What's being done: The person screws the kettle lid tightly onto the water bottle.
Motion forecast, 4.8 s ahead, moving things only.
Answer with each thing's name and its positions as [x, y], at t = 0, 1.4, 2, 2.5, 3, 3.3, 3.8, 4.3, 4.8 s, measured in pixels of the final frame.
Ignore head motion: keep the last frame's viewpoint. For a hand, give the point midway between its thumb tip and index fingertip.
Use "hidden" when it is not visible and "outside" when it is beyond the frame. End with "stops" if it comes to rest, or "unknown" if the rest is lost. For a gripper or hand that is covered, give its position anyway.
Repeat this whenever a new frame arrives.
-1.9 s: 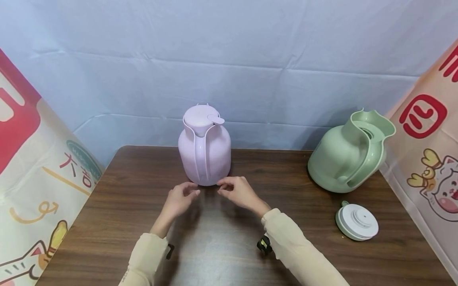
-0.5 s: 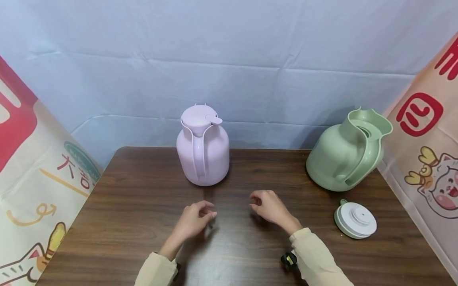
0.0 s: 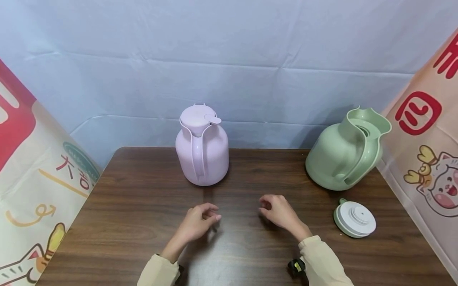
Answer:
left hand: [225, 213] [235, 220] [235, 221] [233, 223] [233, 226] [231, 230] stops
right hand: [265, 206] [310, 198] [337, 196] [352, 196] [354, 186] stops

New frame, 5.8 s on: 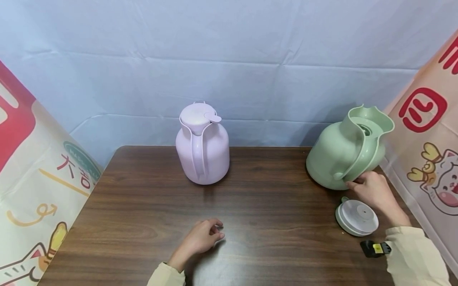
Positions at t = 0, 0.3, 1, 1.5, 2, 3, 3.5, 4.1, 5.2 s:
green thermos kettle: [347, 152] [345, 152] [340, 154] [331, 157] [321, 160] [299, 168] [293, 171] [283, 177] [268, 184]
left hand: [229, 231] [229, 229] [232, 220] [235, 219] [237, 217] [246, 208] [251, 202] [254, 196] [247, 196]
right hand: [353, 185] [352, 187] [348, 191] [339, 194] [331, 200] [308, 211] [303, 216] [297, 225] [283, 234]

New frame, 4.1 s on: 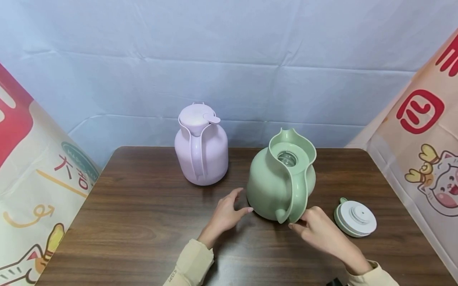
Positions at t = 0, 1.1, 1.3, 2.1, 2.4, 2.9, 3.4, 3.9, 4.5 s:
green thermos kettle: [282, 178] [267, 185] [265, 185] stops
left hand: [253, 197] [246, 197] [244, 197] [240, 197] [240, 207] [257, 222] [269, 227] stops
right hand: [296, 226] [282, 235] [281, 236] [278, 235] [280, 234] [288, 225] [297, 213] [305, 208] [324, 199]

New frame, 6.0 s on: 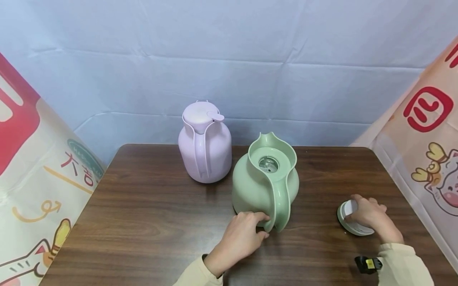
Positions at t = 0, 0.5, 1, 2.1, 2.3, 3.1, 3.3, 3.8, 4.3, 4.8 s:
green and white kettle lid: hidden hidden hidden [344, 208] [343, 203] [342, 183] [343, 176] [336, 163] [331, 152] [323, 140]

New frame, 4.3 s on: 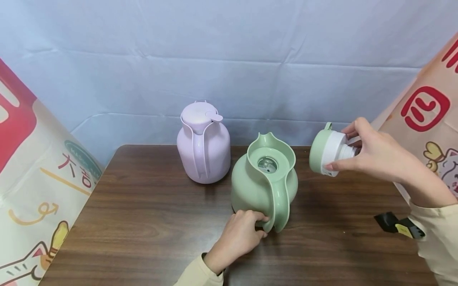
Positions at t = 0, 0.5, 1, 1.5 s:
green and white kettle lid: [330, 153] [322, 141] [310, 136] [300, 133]
right hand: [341, 150] [334, 138] [321, 133] [312, 131]

